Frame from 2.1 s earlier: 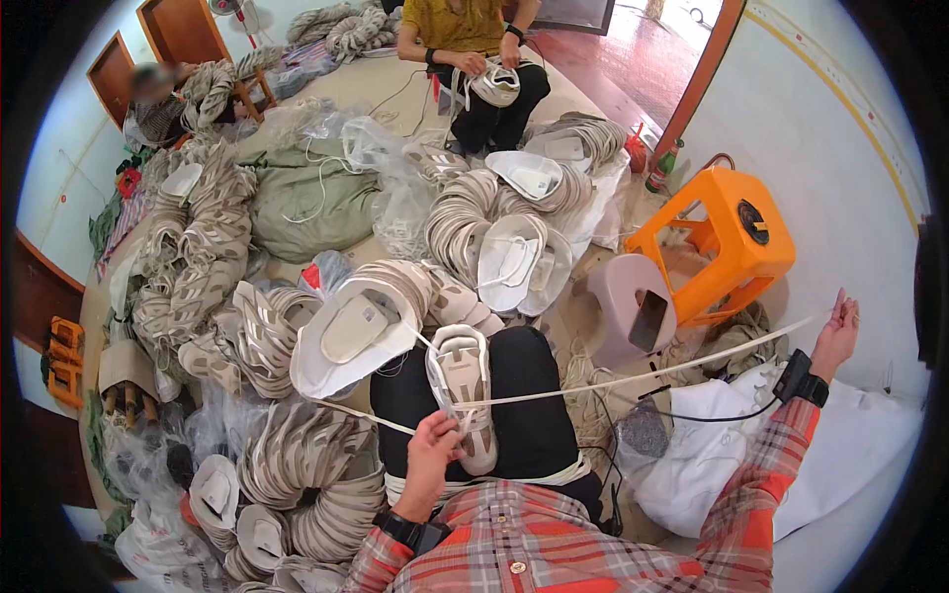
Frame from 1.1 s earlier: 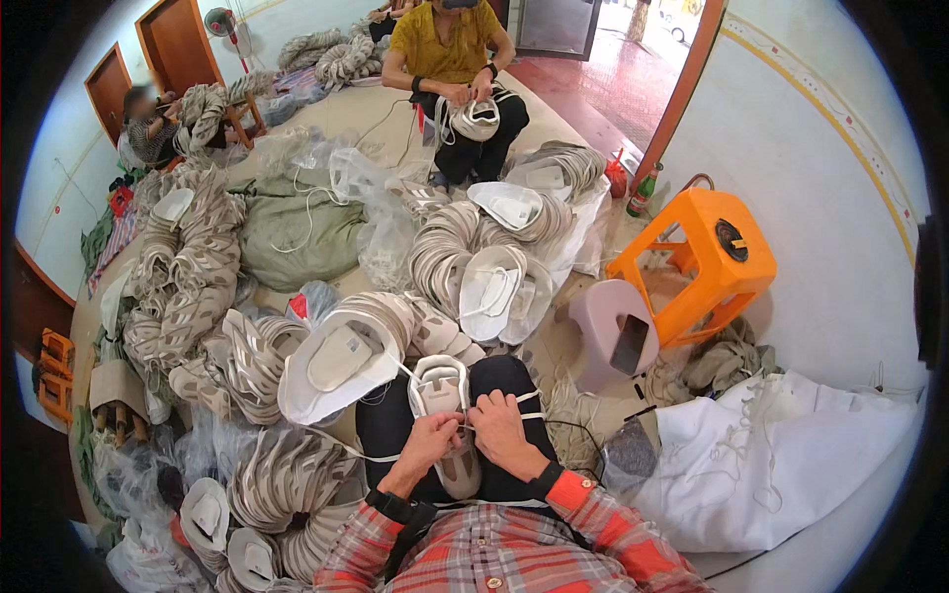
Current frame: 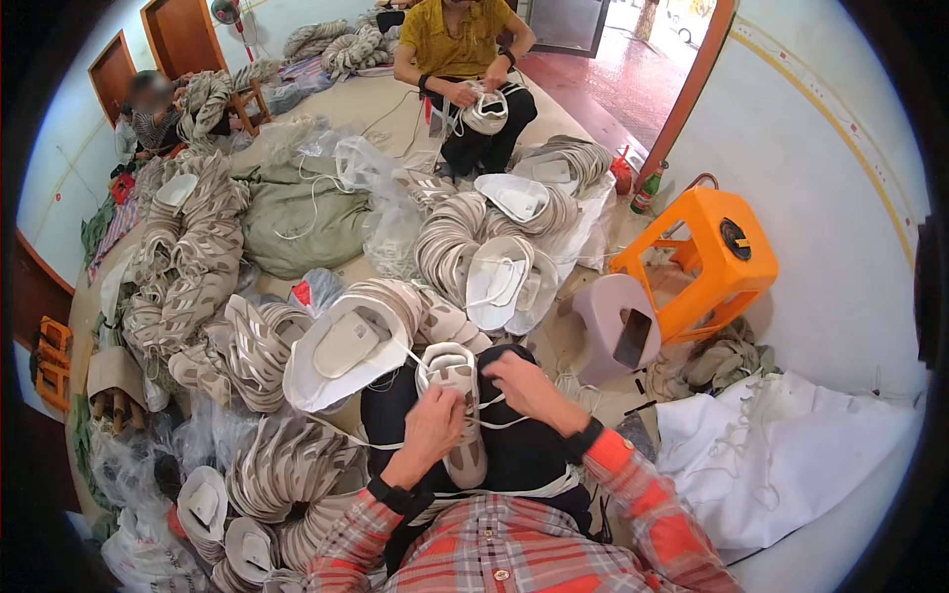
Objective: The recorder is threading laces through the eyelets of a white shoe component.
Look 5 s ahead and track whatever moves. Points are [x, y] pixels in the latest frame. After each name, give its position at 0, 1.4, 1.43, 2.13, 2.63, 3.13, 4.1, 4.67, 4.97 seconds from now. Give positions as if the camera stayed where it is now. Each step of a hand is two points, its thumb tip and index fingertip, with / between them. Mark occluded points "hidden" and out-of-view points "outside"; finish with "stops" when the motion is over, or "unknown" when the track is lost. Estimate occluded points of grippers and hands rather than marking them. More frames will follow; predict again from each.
white and beige shoe upper: [455, 412] [453, 418] [453, 418] [457, 410] [455, 414] [455, 412] [459, 415] [447, 413] [391, 439]
flat white shoelace: [477, 409] [452, 412] [452, 412] [474, 409] [455, 419] [393, 416] [452, 413] [412, 430] [500, 422]
left hand: [458, 406]/[460, 399] [430, 405]/[423, 376] [430, 405]/[422, 375] [468, 417]/[467, 408] [429, 388]/[434, 393] [161, 409]/[164, 407] [432, 397]/[428, 395] [381, 436]/[383, 438] [258, 490]/[273, 503]
right hand: [493, 389]/[486, 379] [447, 387]/[445, 370] [440, 390]/[439, 372] [488, 410]/[490, 403] [484, 431]/[489, 422] [482, 410]/[476, 398] [463, 384]/[464, 368] [430, 395]/[429, 379] [379, 501]/[390, 505]

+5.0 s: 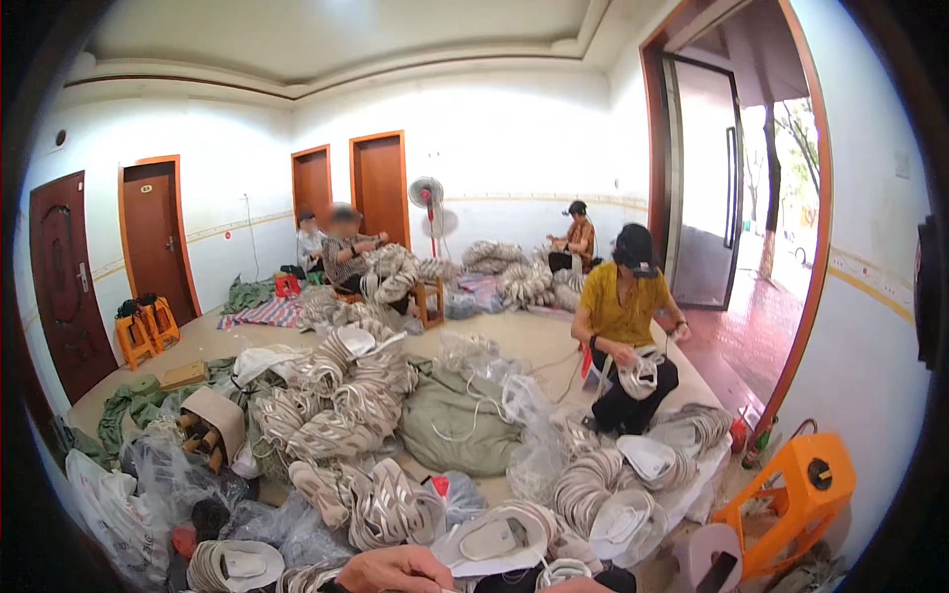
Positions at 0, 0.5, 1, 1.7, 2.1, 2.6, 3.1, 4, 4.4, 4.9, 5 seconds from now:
white and beige shoe upper: [565, 577] outside outside outside outside outside outside outside [561, 589] stops
flat white shoelace: outside [776, 546] outside outside outside outside outside [476, 592] outside outside outside
left hand: [449, 585]/outside [565, 581]/[573, 570] [556, 581]/[565, 573] [554, 592]/[564, 587] [555, 586]/[563, 577] outside outside/[534, 592] [332, 550]/[330, 551] [322, 558]/[314, 553] [496, 569]/[497, 575] [516, 581]/[515, 585]
right hand: outside [888, 446]/[878, 445] [635, 591]/[635, 586] outside outside outside outside outside/[544, 590] outside outside outside

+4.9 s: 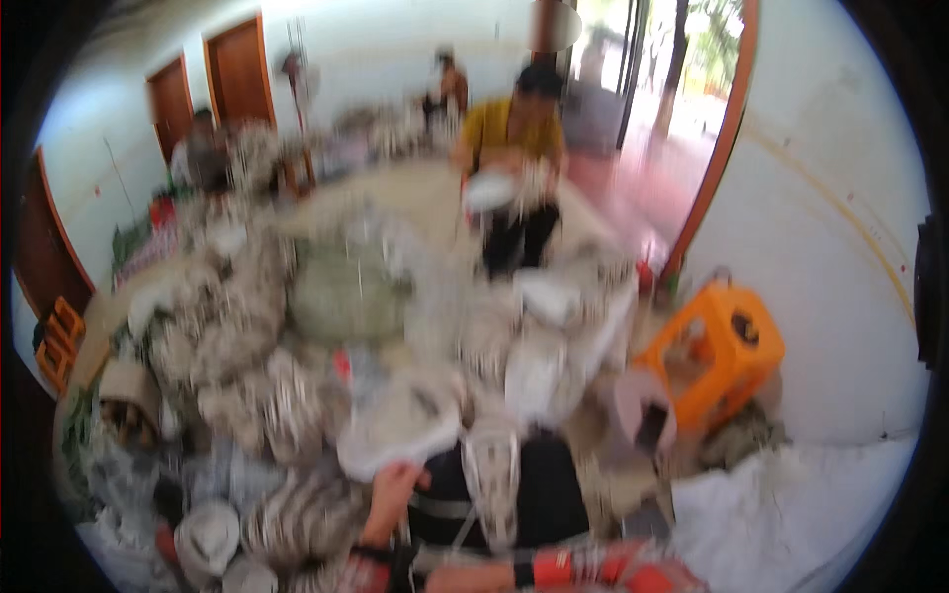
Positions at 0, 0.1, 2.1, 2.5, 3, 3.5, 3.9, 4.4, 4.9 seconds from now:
white and beige shoe upper: [492, 477] [492, 477] [493, 485] [492, 496] [495, 492] [493, 494] [494, 493] [490, 495] [493, 487]
flat white shoelace: [474, 506] [469, 506] [448, 499] [541, 481] [507, 490] [507, 488] [482, 497] [472, 482] [475, 501]
left hand: [417, 469]/[421, 476] [443, 478]/[444, 482] [406, 512]/[408, 503] [467, 493]/[470, 475] [501, 485]/[501, 480] [502, 482]/[500, 479] [462, 462]/[458, 469] [319, 459]/[323, 463] [363, 456]/[364, 444]
right hand: outside [456, 583]/[441, 578] [527, 445]/[524, 444] [734, 399]/[732, 400] [526, 489]/[524, 485] [524, 486]/[521, 476] [493, 505]/[498, 497] [519, 503]/[523, 500] [454, 532]/[449, 527]

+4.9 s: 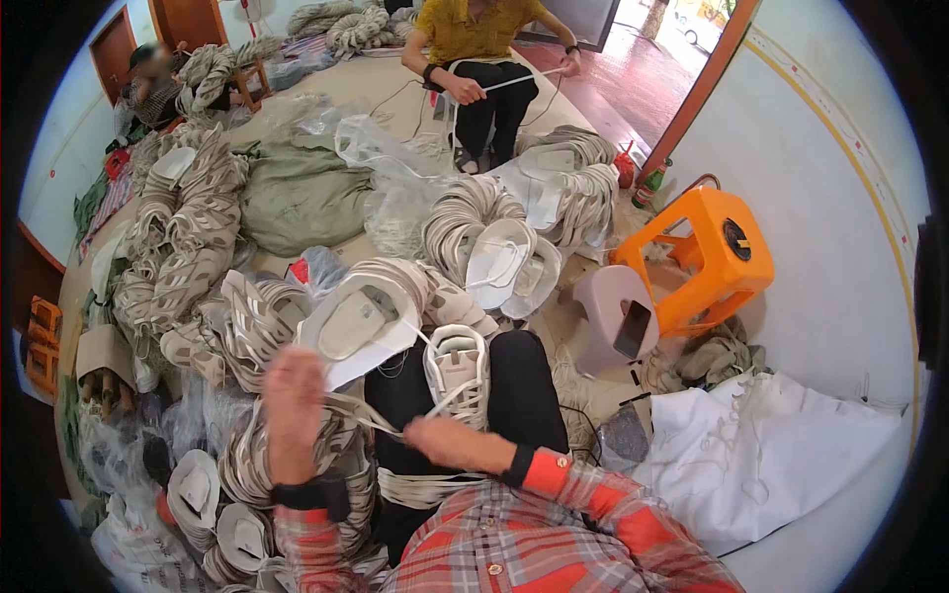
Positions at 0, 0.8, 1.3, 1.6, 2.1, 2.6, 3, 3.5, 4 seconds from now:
flat white shoelace: [439, 409] [443, 415] [440, 393] [437, 389] [454, 387] [445, 399] [410, 429] [405, 436] [446, 416]
left hand: [304, 368]/[305, 352] [427, 383]/[426, 387] [365, 390]/[378, 395] [390, 403]/[388, 411] [432, 410]/[419, 394] [409, 408]/[407, 409] [333, 444]/[327, 443] [168, 505]/[167, 502] [136, 440]/[127, 427]
right hand: [420, 445]/[414, 439] [448, 380]/[444, 373] [489, 333]/[493, 326] [498, 322]/[491, 324] [541, 321]/[538, 317] [499, 398]/[493, 396] [427, 428]/[435, 435] [451, 411]/[457, 419] [406, 579]/[409, 573]

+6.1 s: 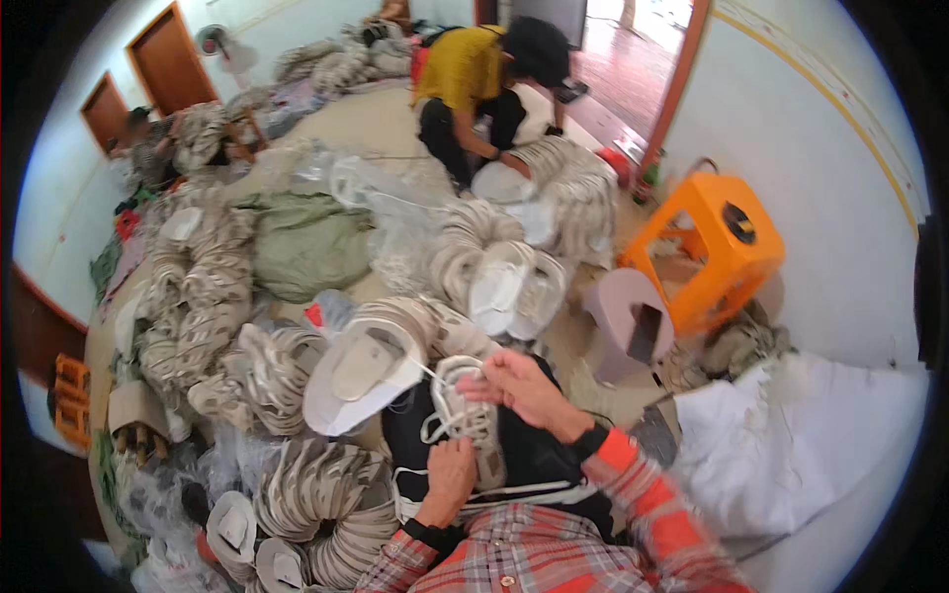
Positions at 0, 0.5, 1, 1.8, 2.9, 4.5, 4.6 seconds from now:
flat white shoelace: [464, 417] [548, 420] [522, 428] [477, 417] [472, 418] stops
left hand: [476, 455]/[468, 453] [470, 471]/[473, 463] [470, 446]/[464, 430] [483, 445]/[494, 423] [437, 439]/[433, 436] [458, 435]/[454, 440] [460, 436]/[455, 440]
right hand: [490, 367]/[482, 367] [781, 292]/[782, 275] [696, 332]/[689, 327] [505, 435]/[506, 428] [508, 442]/[512, 437] [475, 451]/[469, 429] [476, 452]/[469, 429]

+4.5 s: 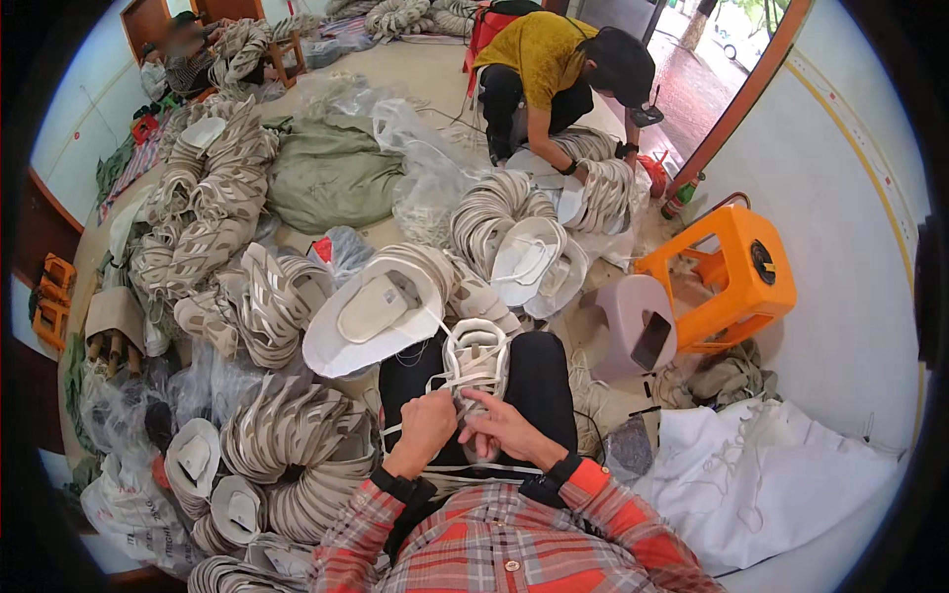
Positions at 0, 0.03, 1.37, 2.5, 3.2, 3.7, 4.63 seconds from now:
left hand: [452, 399]/[446, 404] [454, 400]/[447, 404] [392, 436]/[405, 425] unknown
right hand: [469, 419]/[464, 395] [470, 419]/[464, 395] [634, 314]/[624, 307] [600, 291]/[584, 281] [537, 389]/[528, 389] [527, 395]/[519, 398] [571, 375]/[567, 363]

